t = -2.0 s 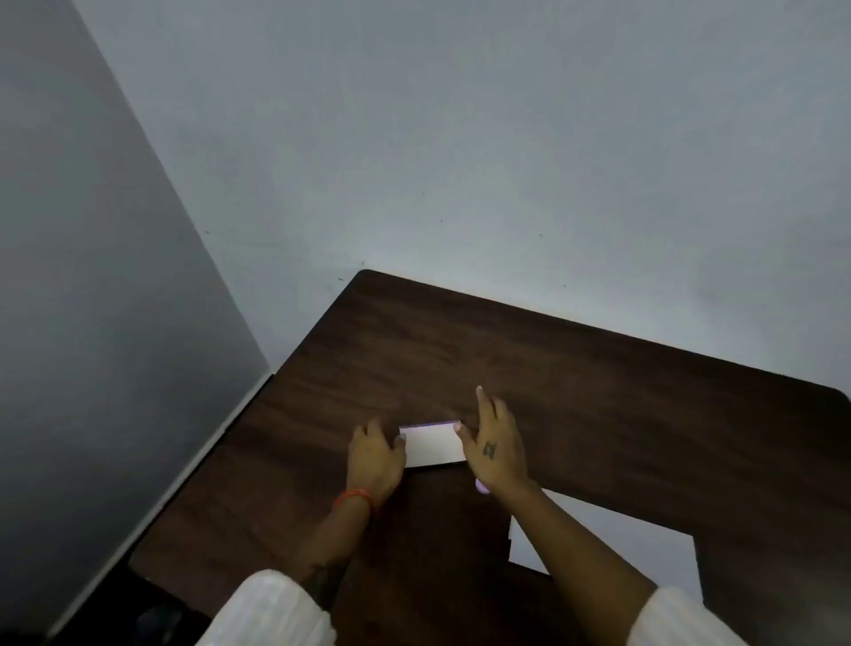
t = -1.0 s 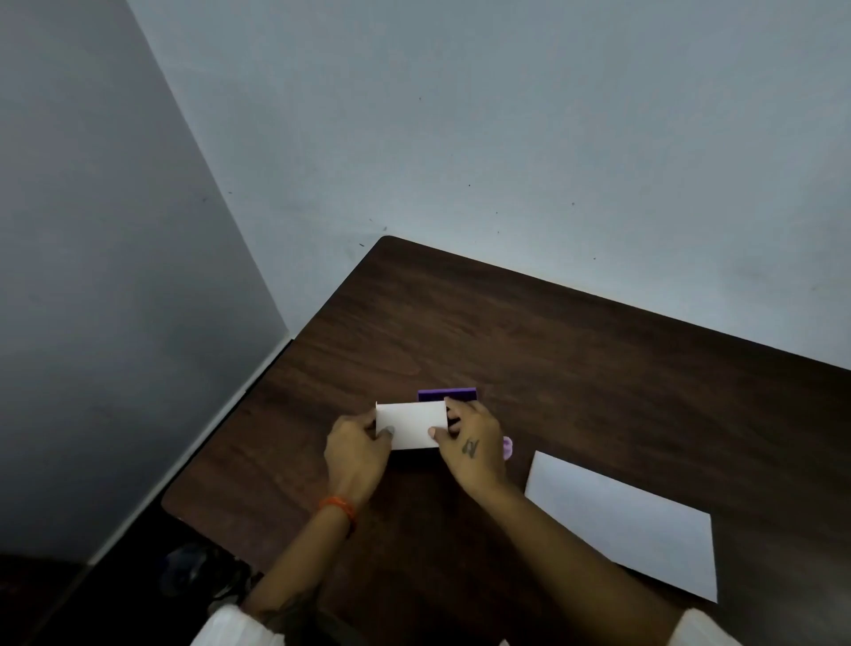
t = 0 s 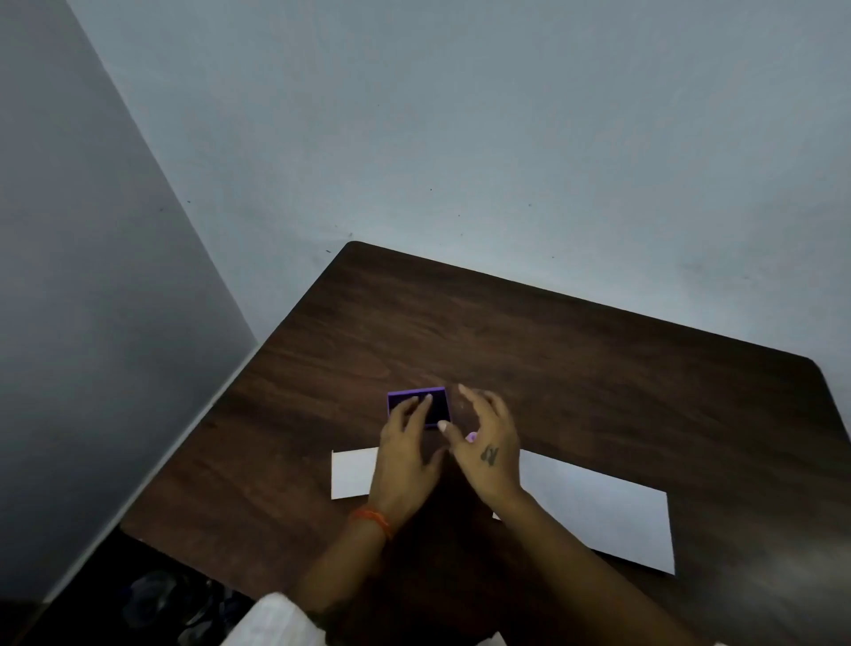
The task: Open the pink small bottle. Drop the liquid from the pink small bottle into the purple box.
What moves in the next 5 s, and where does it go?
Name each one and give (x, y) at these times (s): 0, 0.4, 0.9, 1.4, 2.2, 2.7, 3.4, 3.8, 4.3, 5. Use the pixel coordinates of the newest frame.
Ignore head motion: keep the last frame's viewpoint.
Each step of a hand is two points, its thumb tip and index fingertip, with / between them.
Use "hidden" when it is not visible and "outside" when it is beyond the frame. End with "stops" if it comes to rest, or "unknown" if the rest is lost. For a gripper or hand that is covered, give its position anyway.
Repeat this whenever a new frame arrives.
small pink bottle-shaped stamp: (472, 437) (474, 439) (477, 430) (480, 428) (502, 411) (511, 403) (495, 391) (437, 394) (401, 407) (401, 394)
round pink stamp cap: (469, 447) (467, 443) (465, 437) (468, 432) (468, 429) (464, 462) stops
left hand: (442, 445)/(426, 393) (467, 445)/(470, 432) (475, 442)/(474, 420) (480, 441)/(470, 421) (476, 439)/(470, 410) (468, 464)/(468, 446) (405, 421)/(391, 382) (413, 434)/(392, 380) (405, 430)/(390, 382) (406, 429)/(391, 382)
right hand: (441, 420)/(459, 383) (467, 435)/(469, 432) (472, 431)/(472, 423) (482, 425)/(478, 416) (503, 418)/(495, 408) (514, 422)/(505, 399) (498, 409)/(494, 389) (438, 403)/(436, 389) (406, 410)/(397, 398) (411, 393)/(404, 389)

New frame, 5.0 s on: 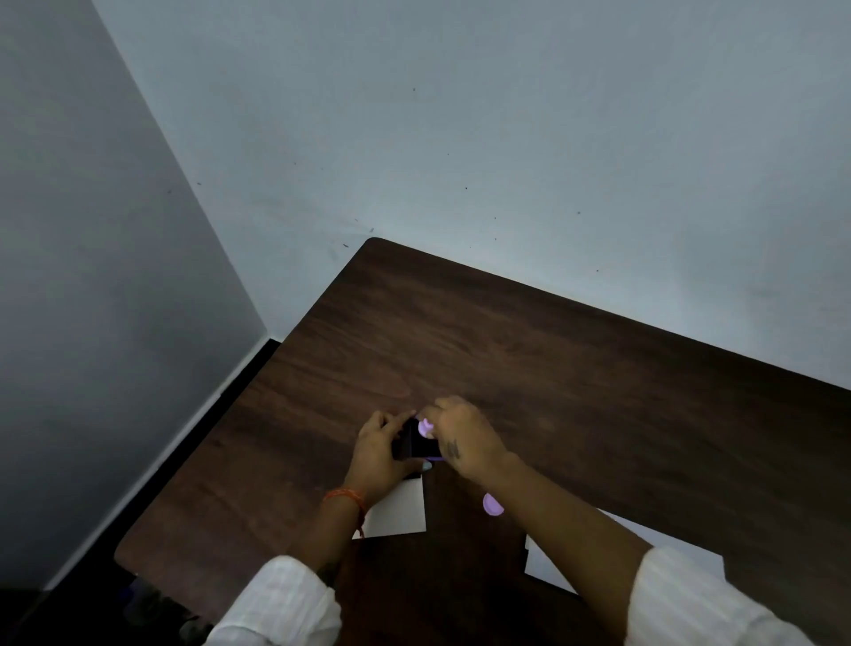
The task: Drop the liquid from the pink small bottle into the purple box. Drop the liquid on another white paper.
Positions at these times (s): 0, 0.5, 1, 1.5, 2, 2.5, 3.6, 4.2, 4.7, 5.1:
small pink bottle-shaped stamp: (427, 428) (422, 432) (434, 438) (429, 438) (440, 438) (438, 436) (448, 421) (452, 440) (467, 413) (573, 477)
left hand: (428, 460)/(412, 404) (427, 460)/(411, 403) (423, 460)/(408, 402) (422, 460)/(407, 402) (420, 459)/(406, 402) (421, 458)/(407, 401) (422, 458)/(409, 400) (423, 460)/(410, 403) (423, 459)/(407, 399) (453, 468)/(426, 410)
right hand: (436, 422)/(427, 414) (430, 432)/(414, 403) (434, 433)/(429, 424) (435, 431)/(426, 417) (443, 432)/(437, 418) (443, 434)/(434, 415) (455, 413)/(458, 422) (455, 434)/(447, 427) (464, 421)/(461, 406) (573, 484)/(562, 470)

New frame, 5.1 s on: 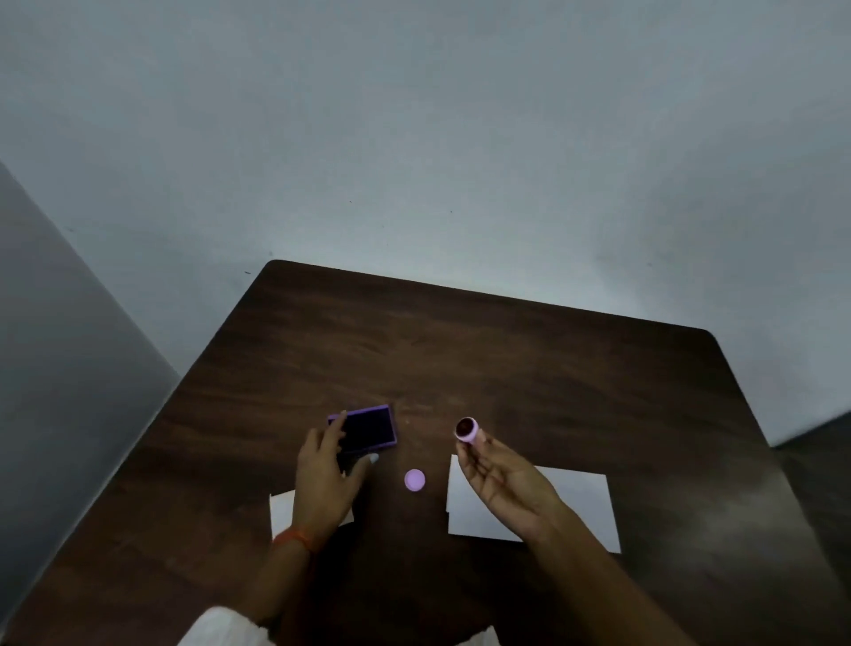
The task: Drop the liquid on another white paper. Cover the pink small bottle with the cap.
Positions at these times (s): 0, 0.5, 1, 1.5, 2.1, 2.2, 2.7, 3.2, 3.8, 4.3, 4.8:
small pink bottle-shaped stamp: (468, 430) (502, 446) (471, 460) (460, 466) (457, 467) (458, 466) (469, 454) (499, 461) (482, 463) (430, 475) (426, 492)
left hand: (373, 455)/(341, 408) (456, 494)/(446, 438) (457, 501)/(454, 443) (456, 501)/(454, 447) (459, 503)/(453, 448) (459, 502)/(453, 447) (458, 496)/(453, 442) (415, 495)/(401, 446) (418, 482)/(411, 463) (419, 490)/(421, 464) (416, 506)/(421, 482)
right hand: (469, 436)/(459, 427) (494, 447)/(495, 444) (465, 452)/(470, 456) (454, 464)/(460, 453) (456, 476)/(455, 452) (458, 474)/(455, 450) (464, 450)/(463, 451) (499, 460)/(486, 458) (482, 465)/(470, 463) (419, 468)/(420, 462) (414, 490)/(413, 483)

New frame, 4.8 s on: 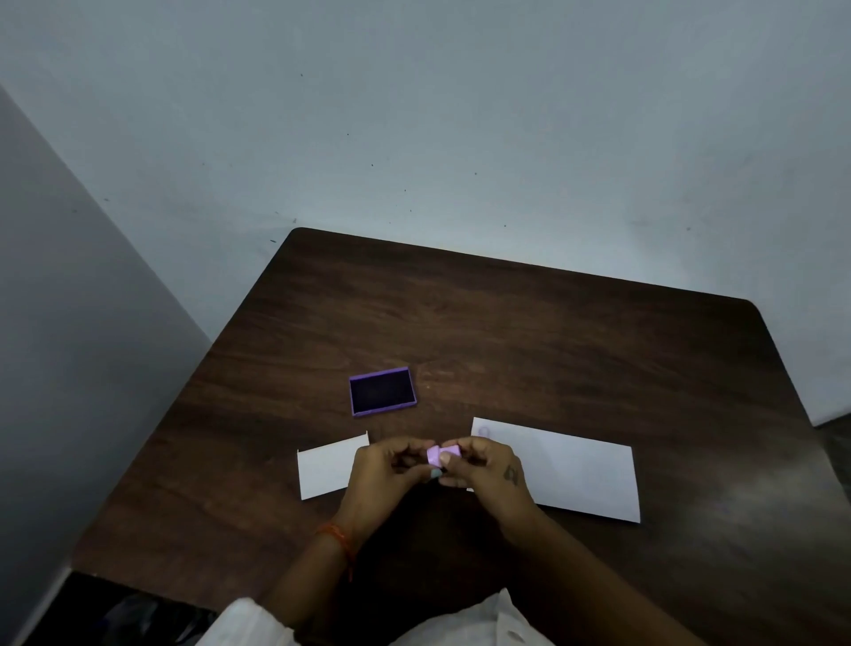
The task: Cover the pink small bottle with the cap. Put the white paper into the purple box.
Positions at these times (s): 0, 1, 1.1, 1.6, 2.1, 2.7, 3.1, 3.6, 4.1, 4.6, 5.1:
white rectangular ink pad lid: (334, 466) (334, 466) (334, 466) (334, 466) (334, 466) (335, 466) (361, 420) (382, 393) stops
small pink bottle-shaped stamp: (447, 454) (444, 459) (445, 461) (437, 424) (431, 428) (431, 428) hidden hidden hidden hidden hidden
round pink stamp cap: (432, 456) (428, 461) (429, 462) (432, 431) (433, 434) (435, 438) hidden hidden hidden hidden hidden
left hand: (437, 467)/(442, 445) (434, 473)/(435, 451) (434, 474)/(438, 452) (420, 464)/(410, 415) (378, 447)/(361, 407) (314, 478)/(299, 453) (340, 435)/(319, 406) (364, 406)/(347, 385) (364, 409)/(347, 389) (353, 407)/(348, 390) (355, 400)/(348, 390)
right hand: (435, 452)/(434, 446) (428, 463)/(431, 445) (425, 464)/(428, 449) (436, 416)/(431, 429) (397, 422)/(413, 384) (359, 469)/(368, 426) (381, 423)/(393, 388) (404, 391)/(414, 368) stops

